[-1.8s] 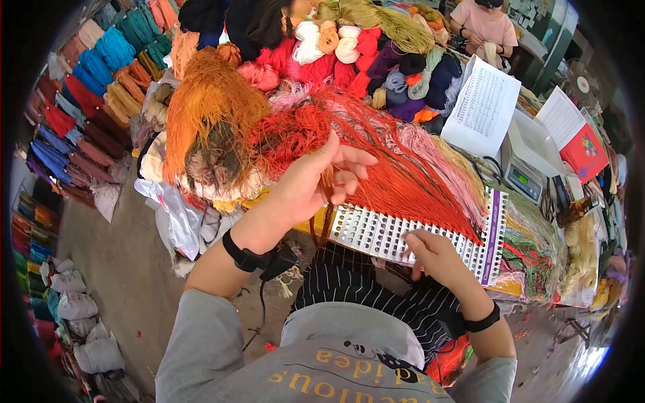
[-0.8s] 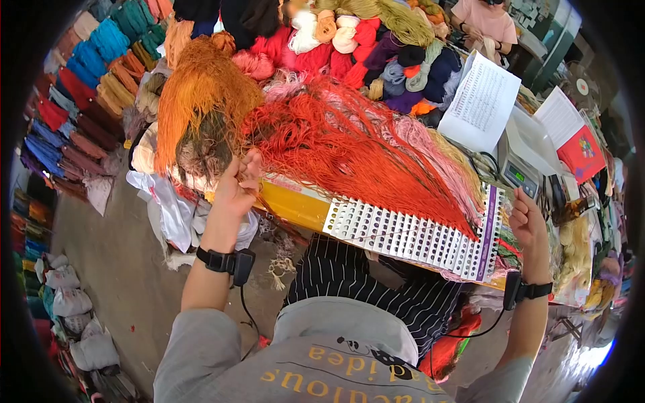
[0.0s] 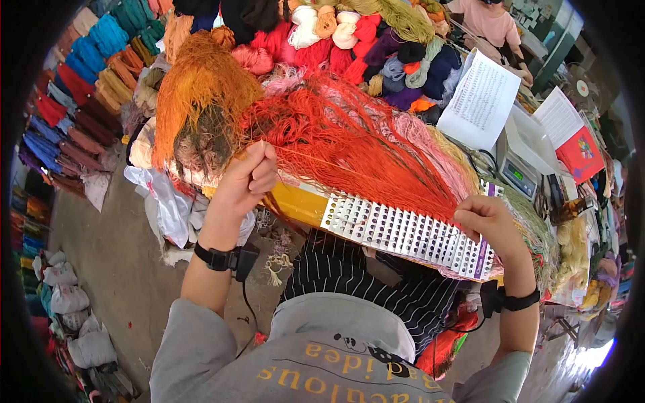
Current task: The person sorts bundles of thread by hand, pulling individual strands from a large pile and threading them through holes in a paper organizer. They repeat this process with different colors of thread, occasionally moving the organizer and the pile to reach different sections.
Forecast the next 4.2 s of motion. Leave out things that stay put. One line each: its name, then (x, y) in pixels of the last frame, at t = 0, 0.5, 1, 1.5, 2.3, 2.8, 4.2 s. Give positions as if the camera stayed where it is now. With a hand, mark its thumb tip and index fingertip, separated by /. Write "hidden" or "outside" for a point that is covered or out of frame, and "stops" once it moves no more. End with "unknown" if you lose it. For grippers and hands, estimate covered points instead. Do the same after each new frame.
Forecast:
orange-brown thread bundle: (268, 197) (357, 211) (292, 186) (274, 179) (295, 195) (302, 185) (317, 211)
left hand: (263, 145)/(274, 159) (382, 226)/(389, 227) (321, 187)/(318, 204) (297, 172)/(299, 190) (300, 153)/(319, 164) (319, 172)/(330, 187) (350, 189)/(351, 194)
right hand: (457, 215)/(457, 221) (453, 195)/(448, 197) (483, 239)/(484, 252) (543, 234)/(539, 233) (399, 222)/(396, 220) (378, 211)/(376, 210) (368, 201)/(367, 206)

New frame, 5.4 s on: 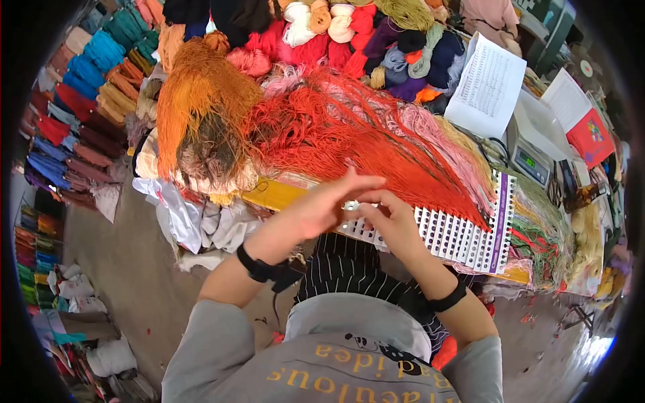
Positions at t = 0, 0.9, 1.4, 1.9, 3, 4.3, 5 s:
orange-brown thread bundle: (337, 217) (306, 201) (296, 200) (371, 201) (320, 194) (332, 216) (272, 179)
left hand: (349, 166)/(377, 180) (303, 153)/(333, 186) (297, 159)/(325, 168) (397, 213)/(408, 200) (351, 190)/(362, 193) (366, 192)/(369, 196) (270, 119)/(277, 120)
right hand: (366, 207)/(363, 204) (470, 197)/(470, 194) (552, 187)/(548, 189) (530, 107)/(512, 107) (626, 221)/(624, 219) (385, 204)/(385, 207) (387, 202)/(384, 211)

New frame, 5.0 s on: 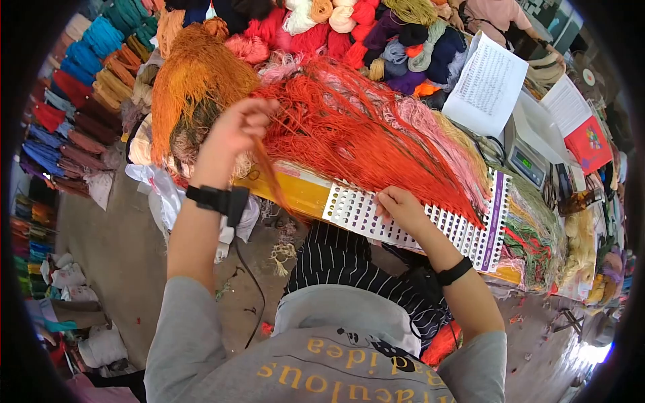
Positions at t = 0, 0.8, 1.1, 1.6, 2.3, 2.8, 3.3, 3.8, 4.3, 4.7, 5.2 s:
orange-brown thread bundle: (265, 166) (360, 204) (264, 182) (337, 210) (358, 209) (362, 213) (354, 212) (321, 203) (344, 223) (341, 222) (366, 193)
left hand: (265, 105)/(273, 107) (369, 153)/(400, 173) (254, 131)/(284, 143) (359, 173)/(376, 183) (395, 235)/(410, 223) (407, 242)/(405, 239) (395, 239)/(393, 237) (338, 163)/(356, 173) (371, 193)/(377, 203) (377, 197)/(379, 201) (380, 204)/(381, 206)
right hand: (380, 194)/(377, 203) (403, 198)/(397, 201) (575, 252)/(574, 243) (473, 193)/(468, 195) (491, 124)/(473, 124) (512, 124)/(493, 123) unknown

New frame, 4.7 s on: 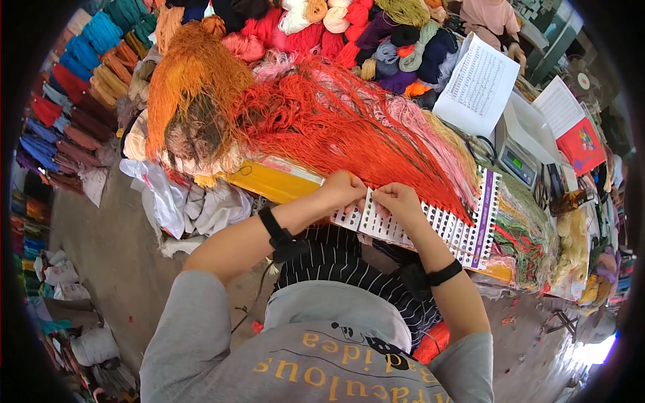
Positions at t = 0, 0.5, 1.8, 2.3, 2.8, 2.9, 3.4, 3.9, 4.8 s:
orange-brown thread bundle: (331, 217) (355, 188) (361, 192) (372, 205) (354, 197) (339, 200) (257, 185) (341, 216) (322, 195)
left hand: (366, 192)/(368, 196) (369, 199)/(370, 201) (368, 147)/(399, 166) (384, 163)/(412, 178) (364, 147)/(393, 174) (351, 145)/(376, 186) (246, 127)/(275, 130) (361, 185)/(370, 198) (348, 151)/(355, 154)
right hand: (378, 195)/(377, 198) (380, 194)/(378, 199) (375, 217)/(371, 212) (401, 198)/(396, 200) (413, 199)/(405, 205) (443, 185)/(436, 189) (599, 229)/(596, 224) (390, 200)/(389, 200) (385, 200)/(387, 204)

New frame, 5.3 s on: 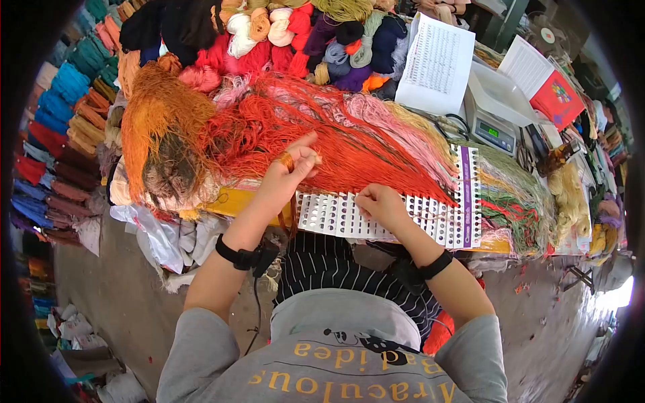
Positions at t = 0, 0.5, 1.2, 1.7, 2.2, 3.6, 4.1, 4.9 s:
orange-brown thread bundle: (292, 201) (237, 207) (267, 200) (226, 170) (338, 211) (336, 196) (319, 225) (286, 204)
left hand: (310, 157)/(317, 158) (227, 198)/(224, 206) (280, 152)/(286, 159) (232, 122)/(247, 127) (348, 170)/(378, 178) (357, 198)/(361, 199) (351, 192)/(353, 197) (310, 162)/(313, 169)
right hand: (360, 200)/(362, 204) (360, 201)/(362, 204) (370, 198)/(368, 204) (369, 200)/(367, 202) (358, 203)/(356, 205) (372, 196)/(371, 199) stops

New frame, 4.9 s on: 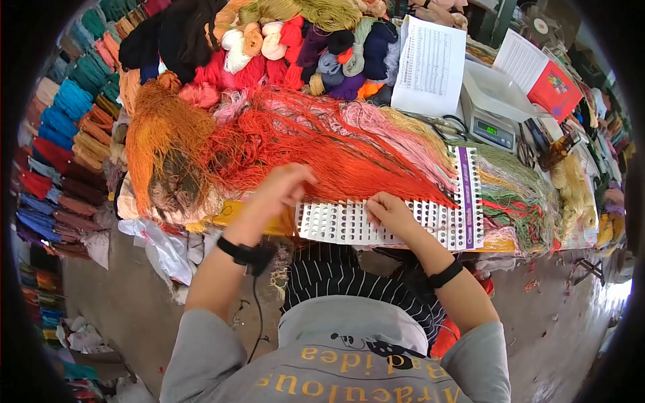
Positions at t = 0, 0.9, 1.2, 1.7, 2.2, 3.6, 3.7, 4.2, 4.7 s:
orange-brown thread bundle: (285, 215) (341, 222) (323, 214) (241, 223) (337, 237) (305, 217) (273, 207) (347, 231) (339, 216)
left hand: (307, 172)/(310, 179) (343, 181)/(374, 189) (321, 170)/(354, 185) (224, 170)/(249, 165) (353, 200)/(365, 212) (330, 179)/(331, 184) (271, 153)/(275, 155) (350, 186)/(377, 193) (338, 171)/(372, 178)
right hand: (368, 205)/(369, 210) (365, 211)/(362, 216) (371, 217)/(370, 224) (563, 161)/(559, 156) (379, 204)/(377, 207) (379, 202)/(378, 209) (379, 201)/(378, 209) (359, 221)/(357, 217) (380, 208)/(376, 214)

